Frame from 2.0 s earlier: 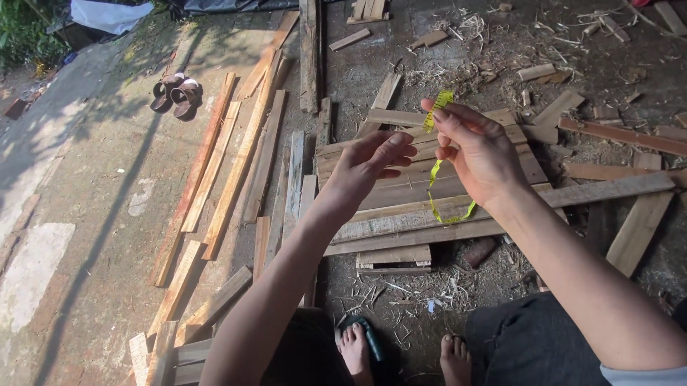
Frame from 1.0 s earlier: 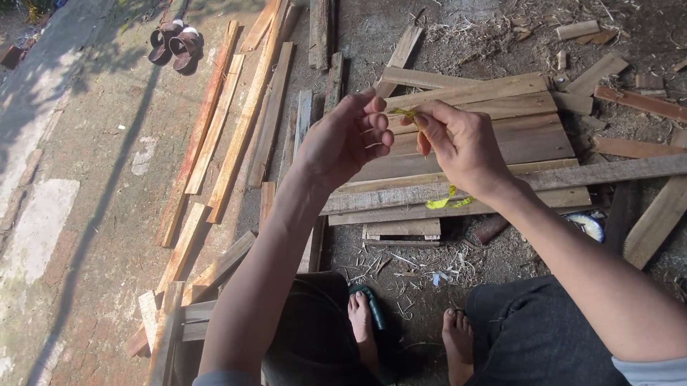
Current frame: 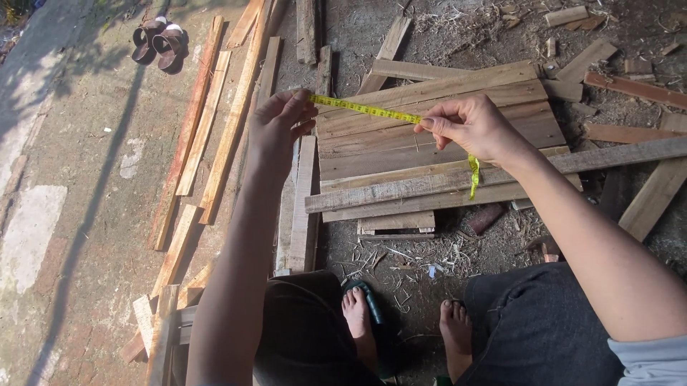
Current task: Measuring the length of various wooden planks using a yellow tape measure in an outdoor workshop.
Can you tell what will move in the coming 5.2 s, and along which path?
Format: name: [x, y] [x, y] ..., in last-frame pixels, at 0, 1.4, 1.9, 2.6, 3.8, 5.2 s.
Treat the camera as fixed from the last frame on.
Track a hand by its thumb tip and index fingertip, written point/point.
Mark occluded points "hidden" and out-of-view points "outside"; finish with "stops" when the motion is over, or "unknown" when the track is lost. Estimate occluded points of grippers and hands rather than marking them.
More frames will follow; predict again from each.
yellow tape measure: [392, 115] [415, 108] [417, 104] [428, 115] [426, 141] [412, 172]
left hand: [304, 92]/[308, 96] [245, 119]/[252, 117] [242, 121]/[247, 116] [244, 122]/[247, 118] [313, 158]/[315, 161] [303, 171]/[304, 175]
right hand: [424, 119]/[422, 126] [537, 102]/[535, 100] [537, 94]/[539, 93] [562, 113]/[557, 112] [526, 125]/[531, 127] [513, 171]/[514, 174]

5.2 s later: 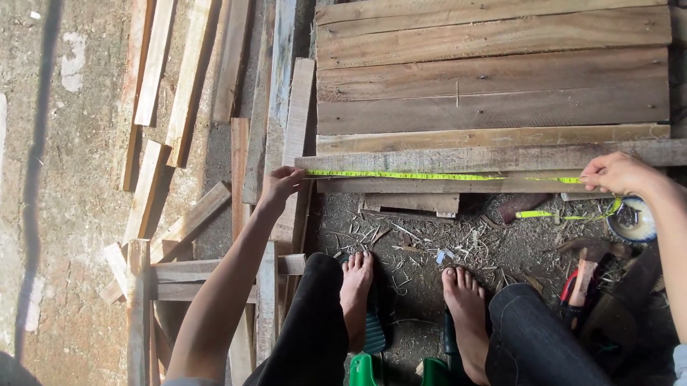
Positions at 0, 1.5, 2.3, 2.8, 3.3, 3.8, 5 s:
yellow tape measure: [445, 176] [483, 193] [480, 198] [478, 189] [477, 195] [483, 170] [470, 193]
left hand: [301, 170]/[302, 173] [319, 189]/[316, 189] [325, 188]/[323, 190] [325, 187]/[323, 190] [320, 189]/[319, 192] [288, 168]/[289, 166] [324, 186]/[321, 189]
right hand: [585, 181]/[585, 183] [658, 207]/[656, 202] [649, 196]/[652, 190] [654, 208]/[644, 202] [648, 200]/[658, 203] [684, 183]/[676, 175] unknown

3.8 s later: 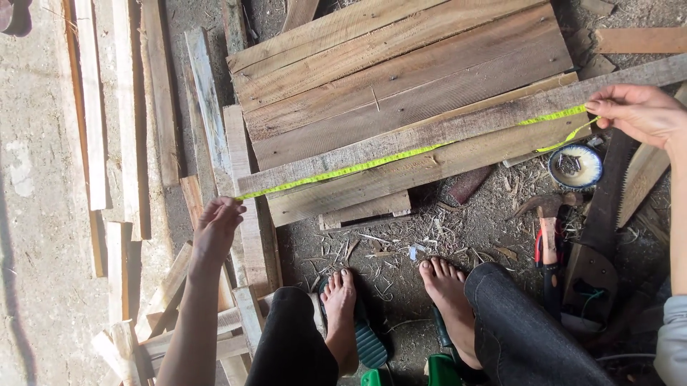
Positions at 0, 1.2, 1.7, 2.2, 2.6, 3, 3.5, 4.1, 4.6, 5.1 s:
yellow tape measure: [413, 152] [414, 176] [412, 174] [417, 175] [421, 177] [421, 174] [422, 170] [429, 168] [432, 160] [430, 172]
left hand: [231, 207]/[230, 204] [276, 211]/[276, 214] [277, 211]/[272, 213] [274, 217]/[272, 214] [275, 216]/[273, 217] [275, 217]/[272, 217] [272, 221]/[268, 220] stops

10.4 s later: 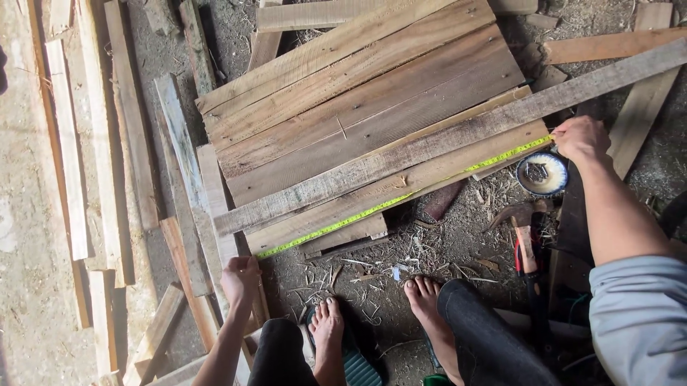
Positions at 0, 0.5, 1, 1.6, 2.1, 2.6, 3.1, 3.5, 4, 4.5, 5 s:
yellow tape measure: [408, 196] [408, 195] [407, 195] [409, 197] [411, 194] [411, 191] [434, 177] [329, 115] [336, 110] [330, 122] [385, 168]
left hand: [253, 261]/[252, 260] [254, 260]/[253, 259] [255, 259]/[254, 260] [256, 260]/[254, 260] [256, 261]/[254, 262] [258, 261]/[257, 260] [242, 265]/[242, 266] [199, 208]/[195, 214] [259, 197]/[268, 192] [253, 183]/[259, 172] [234, 243]/[238, 235]
right hand: [562, 136]/[557, 134] [558, 133]/[557, 132] [559, 134]/[559, 132] [557, 135]/[560, 137] [562, 133]/[563, 131] [573, 124]/[571, 123] [533, 81]/[533, 83] [443, 92]/[440, 90] [417, 159]/[410, 141] [392, 163]/[397, 142] [552, 101]/[562, 100]

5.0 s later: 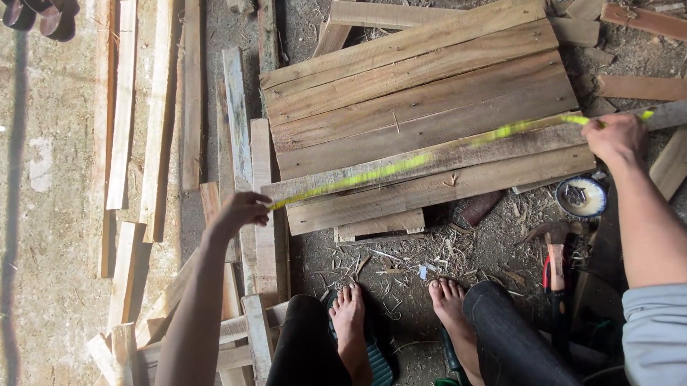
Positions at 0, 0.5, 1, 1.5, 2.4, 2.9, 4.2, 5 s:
yellow tape measure: [421, 160] [436, 186] [433, 186] [433, 185] [422, 186] [421, 188] [406, 181] [404, 177]
left hand: [265, 208]/[269, 202] [281, 221]/[281, 219] [279, 221]/[279, 218] [281, 219]/[280, 218] [284, 219]/[283, 219] [286, 219]/[283, 219] [271, 203]/[270, 202] [262, 203]/[261, 205]
right hand: [588, 123]/[597, 124] [595, 156]/[597, 157] [590, 157]/[591, 155] [592, 154]/[593, 147] [538, 170]/[536, 166] [541, 164]/[538, 161] [526, 170]/[536, 172] [527, 156]/[534, 157]

